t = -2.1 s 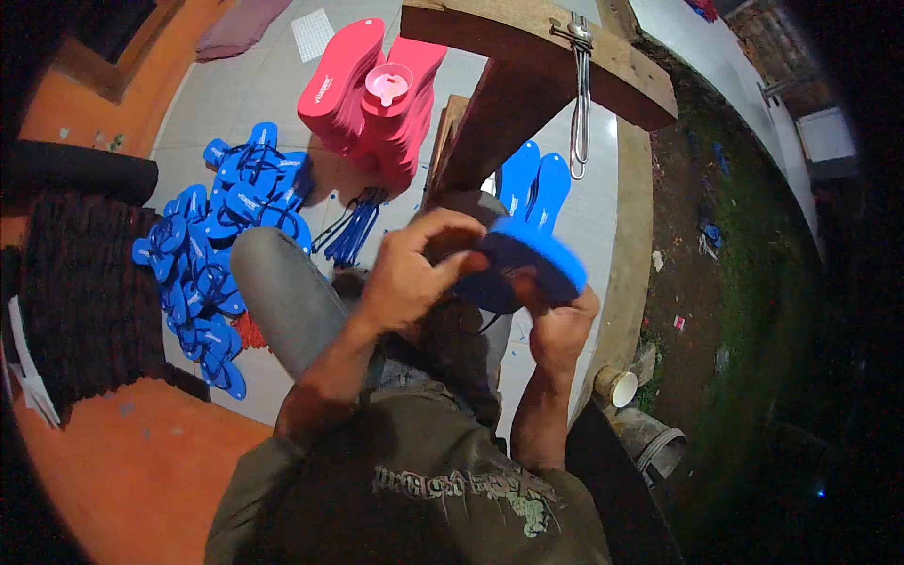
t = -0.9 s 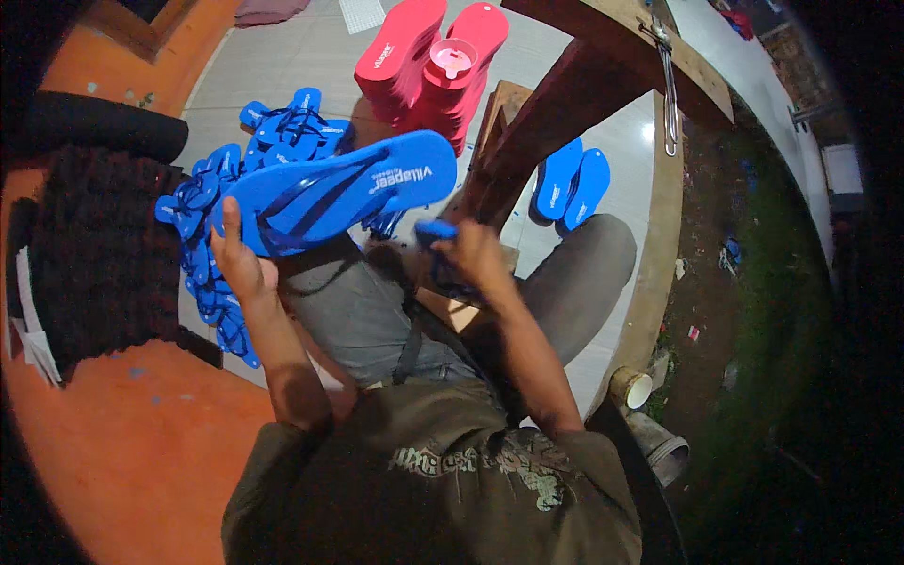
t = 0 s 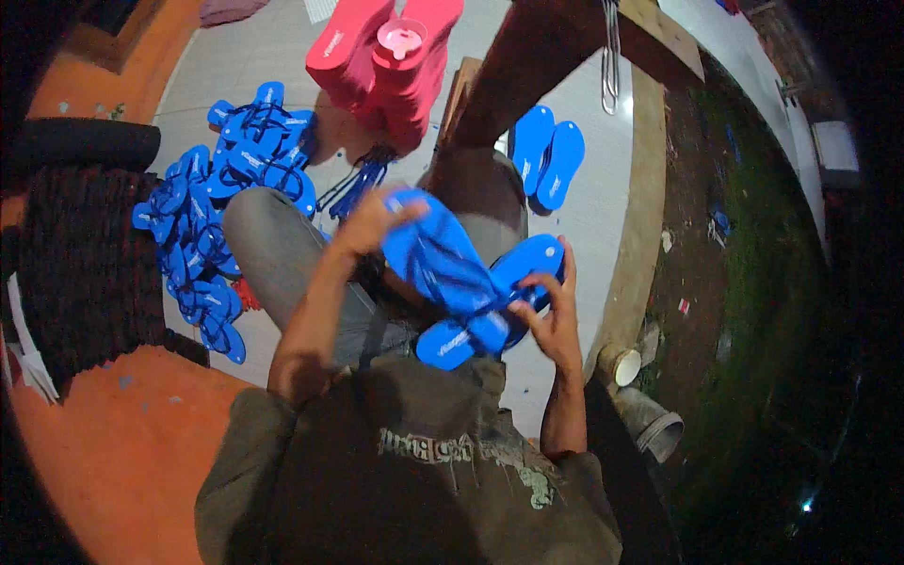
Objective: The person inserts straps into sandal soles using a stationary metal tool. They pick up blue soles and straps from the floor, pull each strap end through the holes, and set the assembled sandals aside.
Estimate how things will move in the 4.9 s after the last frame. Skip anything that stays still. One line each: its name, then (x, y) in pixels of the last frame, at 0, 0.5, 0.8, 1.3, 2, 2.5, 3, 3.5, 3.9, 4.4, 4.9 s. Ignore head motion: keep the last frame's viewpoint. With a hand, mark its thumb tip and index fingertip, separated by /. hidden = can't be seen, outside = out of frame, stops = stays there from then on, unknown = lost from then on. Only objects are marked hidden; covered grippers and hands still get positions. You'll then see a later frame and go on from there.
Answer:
blue sandal with strap: (444, 268) (367, 241) (184, 214) (234, 164) (234, 164) hidden hidden hidden hidden hidden hidden
blue sandal with strap: (497, 301) (312, 203) (153, 205) (205, 198) stops
blue sandal sole: (531, 148) (531, 148) (523, 154) (533, 208) (591, 90) (610, 119) outside stops
blue sandal sole: (561, 165) (561, 165) (561, 165) (561, 165) (561, 165) (561, 165) (561, 165) (558, 196) (525, 251) (573, 195) (614, 179)
left hand: (426, 211)/(421, 203) (241, 234)/(255, 217) (146, 262)/(149, 247) (463, 217)/(444, 178) (524, 176)/(549, 151) (551, 162)/(553, 109) (571, 93)/(546, 39) (496, 201)/(494, 177) (539, 216)/(518, 199) (544, 221)/(576, 175) (565, 192)/(591, 131)
right hand: (513, 301)/(527, 281) (538, 170)/(541, 170) (500, 171)/(535, 162) (494, 276)/(539, 249) (597, 223)/(610, 185) (612, 205)/(637, 148) (648, 141)/(644, 139) (546, 187)/(576, 188) (502, 287)/(549, 259) (607, 233)/(597, 189) (639, 201)/(637, 169)

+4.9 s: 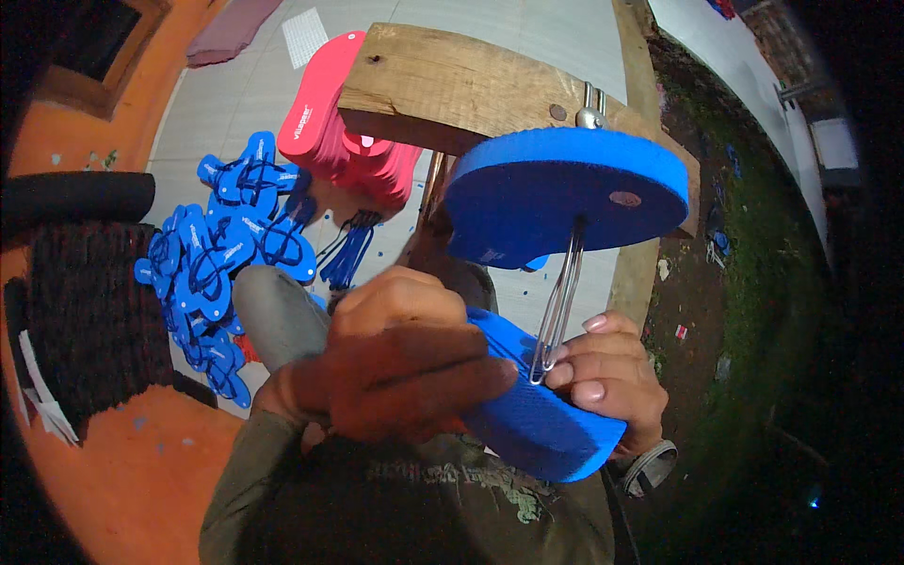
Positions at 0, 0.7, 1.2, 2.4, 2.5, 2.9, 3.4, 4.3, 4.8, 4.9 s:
blue sandal sole: (530, 398) (547, 202) (562, 175) stops
blue sandal strap: hidden hidden hidden (452, 369) (452, 348) (419, 308) (462, 432) (434, 346) (436, 352) (430, 358)
blue sandal strap: hidden hidden hidden hidden hidden hidden (394, 292) (399, 357) (399, 361) (393, 366)
bundle of blue straps: (347, 251) (347, 251) (362, 237) (342, 275) (343, 277) (347, 293) stops
left hand: (482, 407)/(505, 377) (479, 179)/(403, 139) (359, 245)/(353, 235) (316, 221)/(307, 222) (336, 235)/(326, 235) (410, 278)/(419, 269) (391, 239)/(394, 244) (422, 331)/(415, 331) (412, 322)/(424, 326) (405, 327)/(417, 334)
right hand: (548, 421)/(552, 395) (617, 199)/(725, 219) (428, 318)/(434, 308) (478, 355)/(464, 339) (463, 325)/(455, 313) (441, 264)/(438, 264) (524, 395)/(496, 405) (445, 320)/(439, 317) (449, 315)/(428, 313) (444, 319)/(423, 317)

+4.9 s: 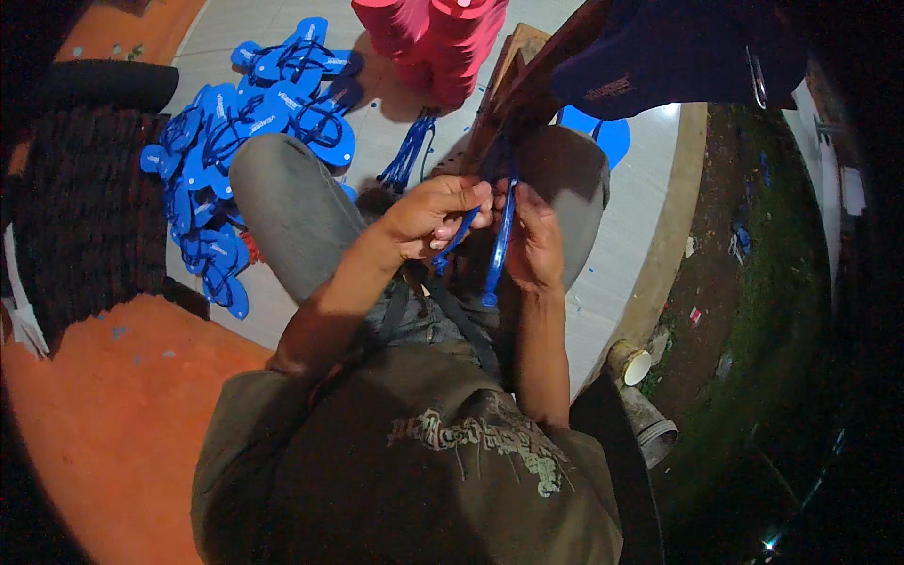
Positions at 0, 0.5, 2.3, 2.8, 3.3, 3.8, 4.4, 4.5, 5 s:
blue sandal sole: (678, 59) (678, 59) (678, 59) (678, 59) (678, 59) (671, 56) (691, 78) (633, 265) (580, 194)
blue sandal strap: (501, 237) (522, 215) (542, 294) (712, 206) (729, 126) (729, 137) (630, 332) (603, 365) (605, 297)
blue sandal strap: (459, 237) (498, 198) (463, 249) (461, 285) stops
left hand: (482, 191)/(490, 206) (490, 223)/(486, 207) (488, 226)/(481, 202) (493, 201)/(476, 140) (472, 209)/(464, 176) (502, 119)/(492, 107) (749, 22)/(706, 12) (722, 160)/(675, 113) (506, 203)/(493, 173)
right hand: (528, 190)/(501, 187) (549, 185)/(533, 185) (576, 240)/(582, 230) (744, 144)/(720, 119) (734, 109)/(713, 105) (743, 51)/(749, 55) (735, 93)/(725, 73) (670, 181)/(677, 151) (690, 196)/(679, 154)

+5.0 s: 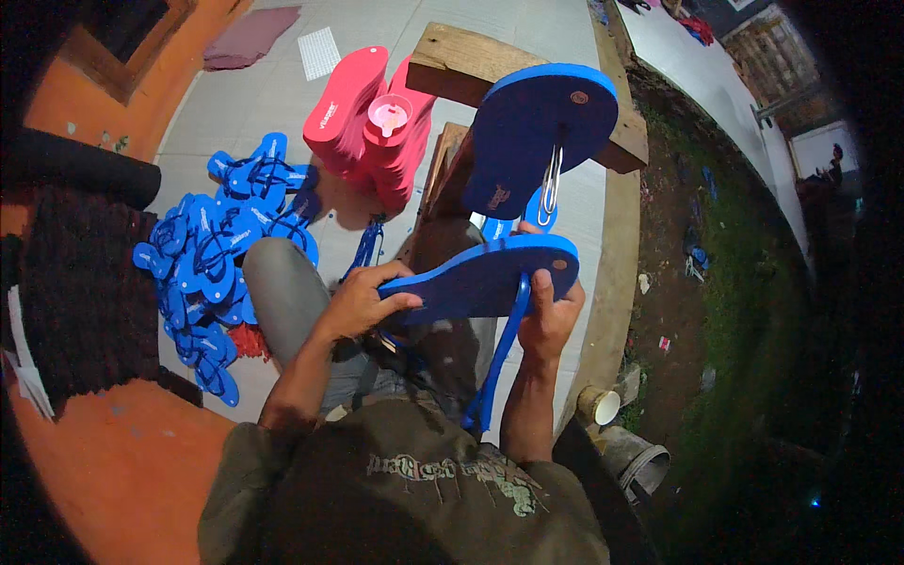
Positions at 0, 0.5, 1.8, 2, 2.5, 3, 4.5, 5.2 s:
blue sandal sole: (480, 280) (470, 251) (547, 157) (538, 155) (516, 144) (516, 144) (547, 130) (539, 126)
blue sandal strap: (501, 353) (480, 371) (380, 329) (403, 321) (469, 250) (484, 255) (495, 220) (511, 224)
left hand: (423, 297)/(414, 275) (451, 283)/(452, 215) (542, 172)/(468, 98) (555, 179)/(483, 113) (457, 224)/(453, 227) (389, 285)/(385, 283) (595, 122)/(553, 98) (576, 100)/(538, 93)
right hand: (546, 267)/(546, 233) (463, 281)/(477, 234) (567, 198)/(572, 206) (571, 180)/(562, 202) (460, 258)/(468, 246) (539, 346)/(545, 336) (491, 215)/(478, 218) (534, 229)/(508, 223)

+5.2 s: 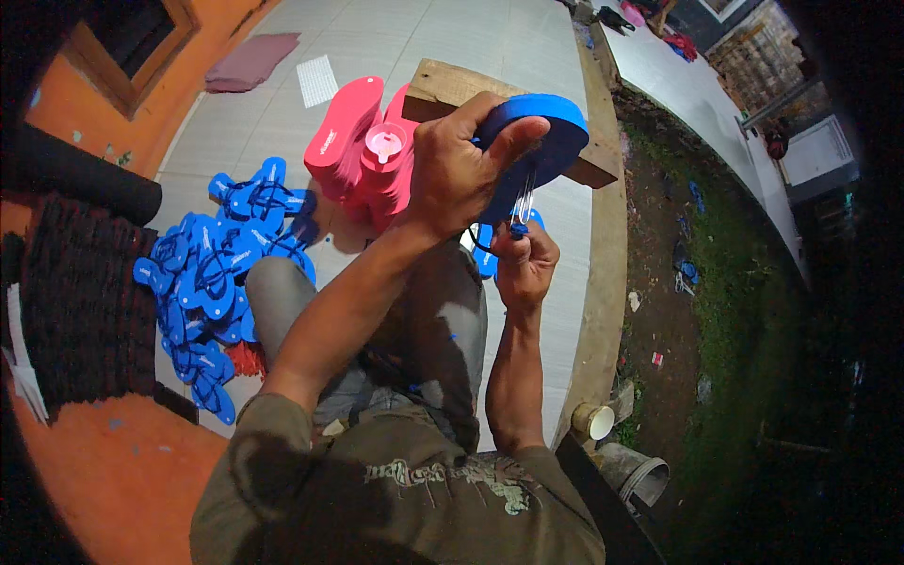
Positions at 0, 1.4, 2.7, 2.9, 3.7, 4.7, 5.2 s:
blue sandal sole: (520, 153) (513, 277) (542, 187) (544, 185) (556, 179) stops
blue sandal strap: (497, 240) (494, 323) (418, 231) (482, 219) (527, 257) (522, 256) (532, 257)
left hand: (547, 128)/(518, 124) (496, 279)/(496, 241) (398, 210)/(411, 207) (478, 219)/(477, 210) (528, 247)/(497, 261) (508, 249)/(474, 262) (515, 201)/(515, 241)
right hand: (518, 244)/(494, 240) (514, 290)/(533, 264) (544, 176)/(570, 158) (545, 176)/(570, 158) (545, 181)/(571, 152) (543, 187)/(569, 158) (548, 181)/(570, 159)

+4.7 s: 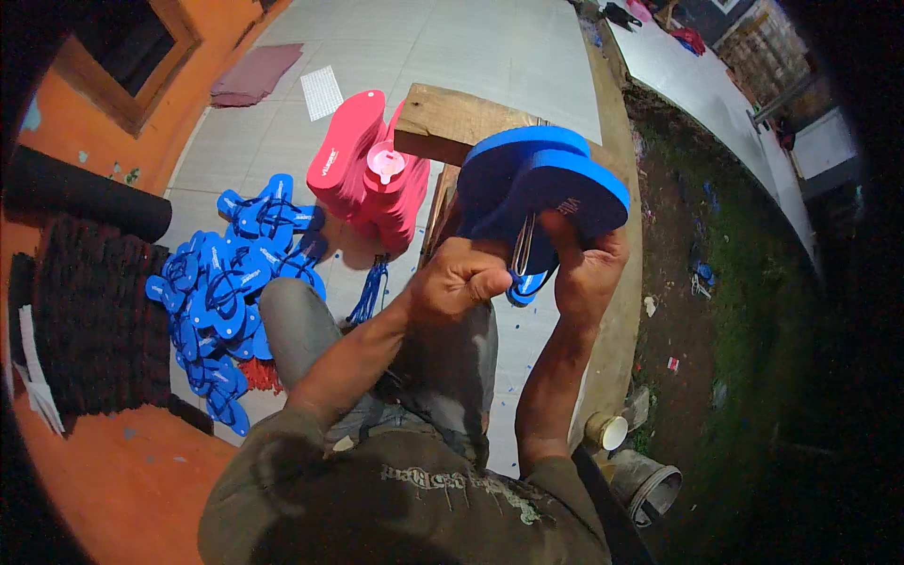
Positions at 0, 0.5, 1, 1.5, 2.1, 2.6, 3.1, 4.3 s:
blue sandal sole: (551, 209) (556, 211) (551, 241) (519, 273) (463, 277) (411, 266) (337, 241) (386, 326)
blue sandal strap: (523, 287) (532, 291) (524, 304) (491, 323) (444, 309) (392, 300) (337, 245) hidden
blue sandal strap: hidden hidden hidden hidden hidden (377, 356) (375, 343) (436, 214)
left hand: (507, 282)/(474, 291) (514, 232)/(515, 272) (552, 173)/(531, 176) (484, 275)/(465, 264) (389, 302)/(381, 284) (340, 280)/(335, 279) (307, 223)/(295, 211) (437, 226)/(441, 219)
right hand: (545, 215)/(573, 181) (549, 209)/(574, 182) (544, 215)/(560, 192) (522, 271)/(534, 251) (507, 245)/(503, 234) (441, 249)/(443, 233) (403, 346)/(410, 342) (504, 264)/(505, 241)

